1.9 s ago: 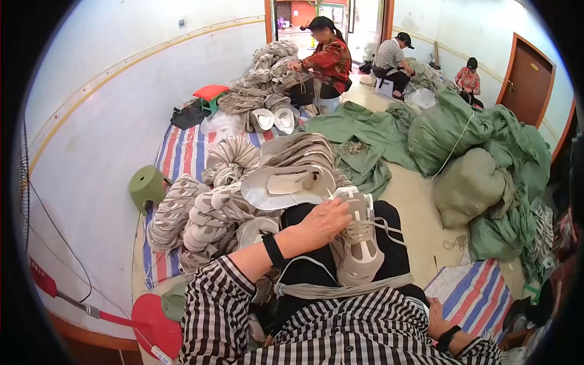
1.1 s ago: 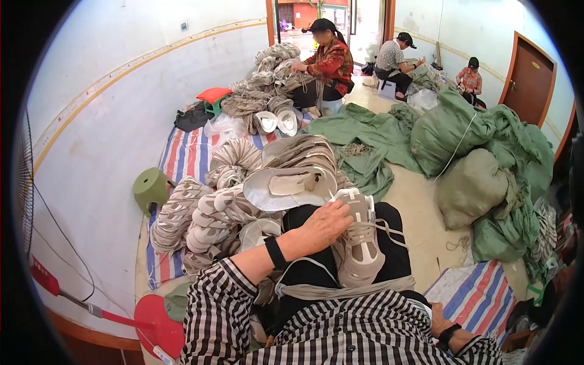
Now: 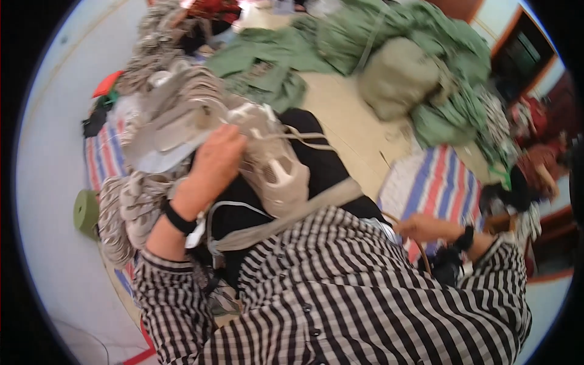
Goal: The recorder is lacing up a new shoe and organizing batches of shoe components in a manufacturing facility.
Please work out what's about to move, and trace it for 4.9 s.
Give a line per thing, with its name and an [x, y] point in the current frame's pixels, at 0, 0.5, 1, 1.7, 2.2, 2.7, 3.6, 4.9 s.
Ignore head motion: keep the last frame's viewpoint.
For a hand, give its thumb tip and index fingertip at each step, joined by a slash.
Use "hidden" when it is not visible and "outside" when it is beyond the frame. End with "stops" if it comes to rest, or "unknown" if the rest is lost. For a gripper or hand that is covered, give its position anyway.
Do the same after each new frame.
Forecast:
beige sneaker upper: [273, 162] [262, 155] stops
white tissue: hidden [346, 158] [303, 174] [292, 183] [287, 186] [290, 184] [293, 195] [557, 253]
left hand: [232, 154]/[238, 148] [259, 185]/[267, 160] [277, 181]/[283, 174] [271, 180]/[263, 159] [284, 184]/[285, 176] [283, 191]/[289, 183] [272, 185]/[280, 195] unknown
right hand: [403, 236]/[393, 237] [366, 161]/[359, 162] [317, 174]/[313, 171] [302, 185]/[302, 184] [300, 186]/[302, 181] [301, 172]/[295, 159] [292, 192]/[291, 192] [516, 290]/[489, 306]

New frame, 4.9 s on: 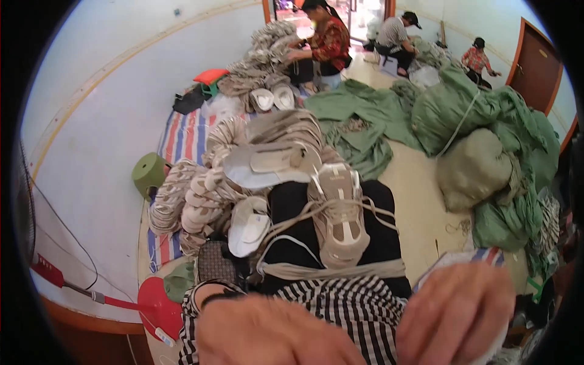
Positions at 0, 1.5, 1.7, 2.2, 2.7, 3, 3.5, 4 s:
white tissue: [493, 347] outside outside hidden hidden hidden hidden hidden
left hand: outside outside outside outside outside outside outside outside/[317, 357]
right hand: [467, 364]/outside [426, 340]/[421, 317] [413, 319]/[403, 299] [382, 315]/[370, 295] [375, 302]/[373, 293] [380, 297]/[373, 289] [376, 297]/[372, 285] [374, 298]/[370, 288]

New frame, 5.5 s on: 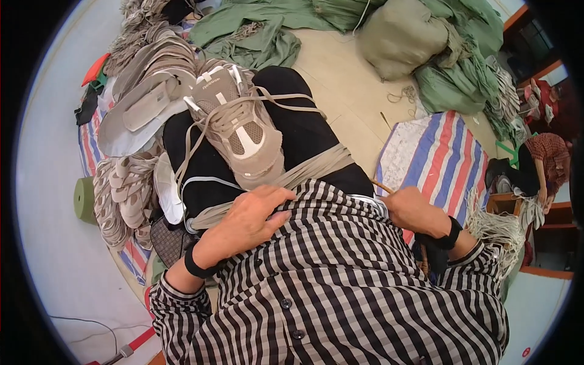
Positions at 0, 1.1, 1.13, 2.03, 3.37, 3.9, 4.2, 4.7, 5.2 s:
beige shoelace: [230, 109] [230, 109] [230, 109] [238, 113] [243, 128] [247, 127] [246, 125] [236, 128] [225, 138]
left hand: [286, 216]/[293, 196] [276, 224]/[285, 207] [277, 223]/[285, 207] [176, 145]/[175, 134] [202, 133]/[203, 125] [209, 122]/[206, 124] [208, 123]/[204, 122] [284, 198]/[287, 183] [375, 277]/[402, 250]
right hand: [390, 209]/[391, 208] [368, 204]/[359, 197] [369, 205]/[357, 196] [294, 87]/[291, 87] [256, 100]/[252, 92] [252, 95]/[252, 96] [232, 94]/[234, 95] [189, 101]/[203, 100] [135, 132]/[135, 126]

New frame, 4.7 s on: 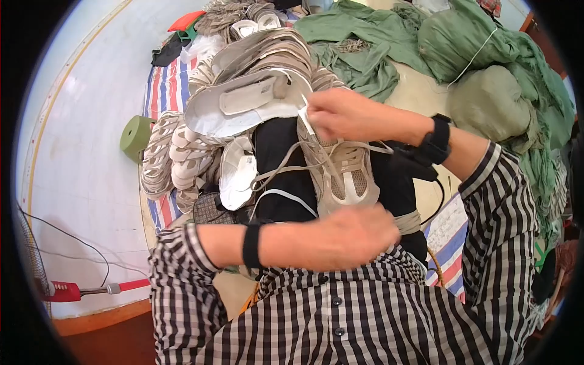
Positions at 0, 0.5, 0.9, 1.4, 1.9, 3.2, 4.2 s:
beige shoelace: [338, 157] [346, 187] [347, 159] [343, 135] [342, 135] [334, 136] [342, 137]
left hand: [366, 247]/[376, 238] [416, 338]/[448, 329] [485, 58]/[488, 26] [306, 152]/[304, 150] [297, 137]/[298, 136] [200, 157]/[203, 152] [312, 160]/[317, 144]
right hand: [311, 117]/[324, 123] [260, 138]/[259, 128] [382, 170]/[375, 146] [401, 109]/[395, 108] [411, 107]/[400, 110] [375, 122]/[375, 118] [387, 109]/[390, 107]

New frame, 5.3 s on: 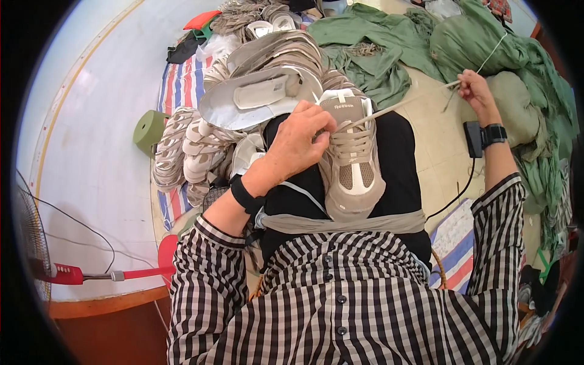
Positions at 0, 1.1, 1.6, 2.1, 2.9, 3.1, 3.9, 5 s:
beige shoelace: [351, 132] [342, 133] [343, 131] [342, 133] [351, 135] [351, 133] [346, 136] [337, 133]
left hand: [322, 136]/[328, 129] [280, 135]/[283, 133] [251, 149]/[261, 139] [244, 153]/[252, 142] [334, 135]/[332, 130] [333, 134]/[327, 130] [322, 140]/[317, 137] [247, 135]/[246, 141]
right hand: [458, 73]/[464, 76] [368, 129]/[373, 128] [374, 116]/[379, 115] [380, 115]/[387, 113] [372, 112]/[372, 114] [371, 112]/[371, 112] [364, 115]/[363, 113] [355, 116]/[352, 113]

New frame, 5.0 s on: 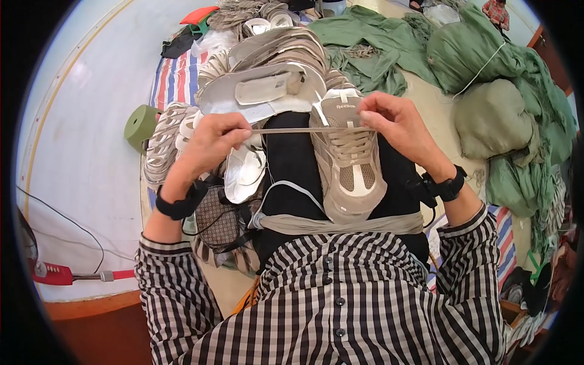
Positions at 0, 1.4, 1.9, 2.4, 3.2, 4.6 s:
beige shoelace: [342, 133] [357, 134] [355, 138] [349, 142] [346, 142] [350, 137]
left hand: [248, 132]/[247, 138] [331, 105]/[331, 94] [338, 109]/[339, 98] [338, 110]/[338, 99] [339, 111]/[339, 98] [315, 129]/[313, 123]
right hand: [361, 117]/[357, 114] [565, 118]/[561, 107] [424, 126]/[415, 122] [369, 124]/[366, 118] [357, 129]/[358, 123] [376, 114]/[372, 109]

